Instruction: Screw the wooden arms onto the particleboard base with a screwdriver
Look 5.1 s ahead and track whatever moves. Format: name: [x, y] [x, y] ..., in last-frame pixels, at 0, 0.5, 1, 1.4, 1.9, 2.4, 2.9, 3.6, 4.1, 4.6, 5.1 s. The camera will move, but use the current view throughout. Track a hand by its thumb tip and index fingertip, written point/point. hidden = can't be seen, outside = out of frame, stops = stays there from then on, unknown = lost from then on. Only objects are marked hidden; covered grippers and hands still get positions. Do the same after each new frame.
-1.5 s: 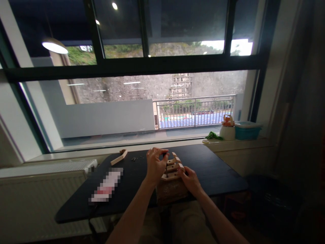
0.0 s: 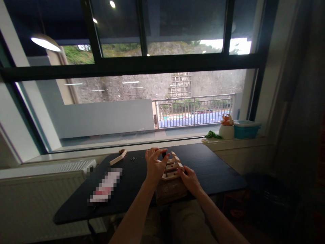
left hand: [168, 154]/[168, 151] [166, 154]/[167, 150] [167, 154]/[168, 151] [166, 154]/[169, 152] [166, 155]/[168, 151] [167, 155]/[167, 152] [167, 155]/[167, 148] [166, 159]/[160, 146] [157, 177]/[149, 168] [163, 180]/[159, 170] [163, 180]/[159, 171]
right hand: [179, 169]/[179, 174] [179, 169]/[179, 174] [179, 169]/[180, 174] [179, 169]/[179, 174] [179, 169]/[179, 174] [179, 169]/[179, 174] [180, 169]/[180, 168] [162, 155]/[164, 159] [163, 153]/[164, 157] [161, 156]/[162, 157] [163, 156]/[164, 156]

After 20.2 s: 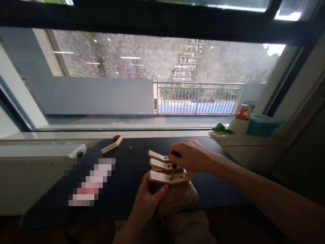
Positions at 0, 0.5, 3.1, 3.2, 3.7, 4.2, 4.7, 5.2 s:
small black-handled screwdriver: [174, 167] [172, 155] [170, 151] [171, 151] [173, 151] [173, 152] [176, 165] [176, 172]
right hand: [171, 155]/[176, 158] [169, 147]/[175, 153] [169, 147]/[175, 152] [168, 148]/[174, 153] [173, 147]/[176, 151] [172, 152]/[174, 153] [174, 160]/[176, 161] [174, 160]/[176, 158]

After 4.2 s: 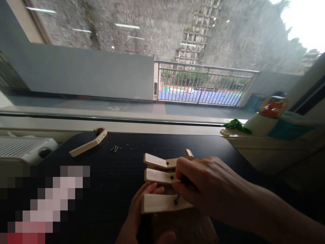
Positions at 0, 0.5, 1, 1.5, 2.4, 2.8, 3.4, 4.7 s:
small black-handled screwdriver: [183, 183] [193, 229] outside outside outside outside outside outside
right hand: [180, 183]/[185, 186] [188, 217]/[192, 217] [191, 233]/[192, 206] outside/[189, 225] [184, 240]/[185, 214] outside/[185, 218] [186, 239]/[192, 209] outside/[184, 240]

